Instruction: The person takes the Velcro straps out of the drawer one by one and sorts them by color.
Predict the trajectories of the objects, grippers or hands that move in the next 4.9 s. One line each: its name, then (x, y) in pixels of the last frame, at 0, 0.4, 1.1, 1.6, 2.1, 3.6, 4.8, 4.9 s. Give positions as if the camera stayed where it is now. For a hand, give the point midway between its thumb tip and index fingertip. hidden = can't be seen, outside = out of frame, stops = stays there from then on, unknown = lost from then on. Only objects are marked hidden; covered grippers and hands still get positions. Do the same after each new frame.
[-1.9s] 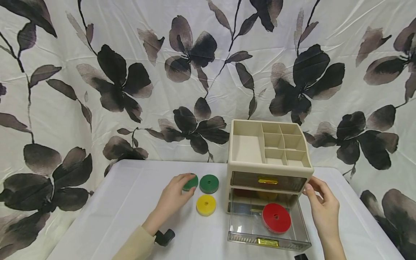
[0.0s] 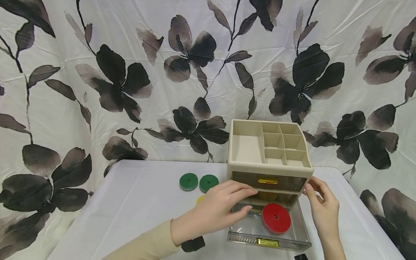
red Velcro strap roll: (276, 218) (276, 218) (276, 218) (276, 218) (278, 220) (275, 219) (260, 223) (256, 224)
left hand: (248, 199) (260, 203) (278, 212) (281, 221) (276, 224) (272, 222) (257, 226) (253, 228)

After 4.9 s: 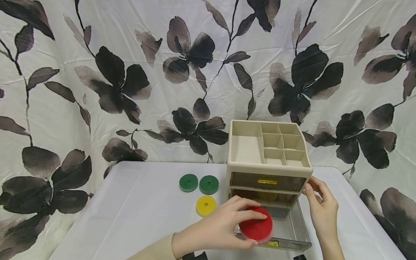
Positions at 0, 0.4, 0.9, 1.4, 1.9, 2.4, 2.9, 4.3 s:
red Velcro strap roll: (255, 225) (237, 225) (216, 223) (203, 222) (200, 223) (201, 229) stops
left hand: (253, 228) (236, 229) (217, 226) (204, 223) (201, 223) (203, 229) stops

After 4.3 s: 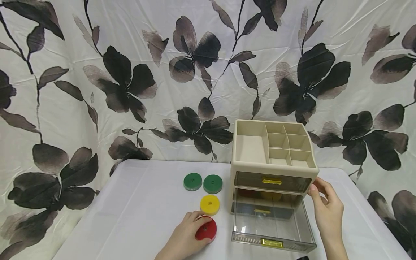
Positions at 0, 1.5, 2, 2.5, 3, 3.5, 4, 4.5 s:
left hand: (206, 229) (225, 240) (239, 253) outside (261, 259) (262, 254) (261, 250) (261, 248)

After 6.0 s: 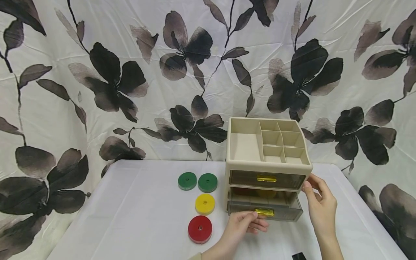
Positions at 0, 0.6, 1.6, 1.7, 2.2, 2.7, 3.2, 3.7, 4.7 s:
left hand: (255, 214) (253, 203) (253, 197) (253, 196) (253, 198) (255, 210) (254, 214) (252, 211) (252, 211)

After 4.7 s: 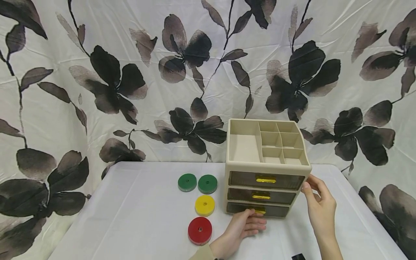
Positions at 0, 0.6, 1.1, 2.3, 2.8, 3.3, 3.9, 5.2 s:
clear plastic drawer with yellow handle: (258, 210) (259, 214) (260, 220) (262, 230) stops
left hand: (251, 212) (252, 219) (254, 230) (258, 253) (259, 255) unknown

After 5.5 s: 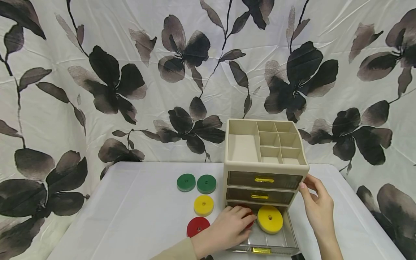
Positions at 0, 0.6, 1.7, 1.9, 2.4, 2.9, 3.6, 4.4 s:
red Velcro strap roll: (244, 217) (245, 218) (245, 222) (245, 222) (246, 223) (245, 225) (234, 225) (209, 225)
left hand: (248, 222) (246, 224) (246, 228) (247, 228) (249, 227) (248, 228) (237, 226) (212, 225)

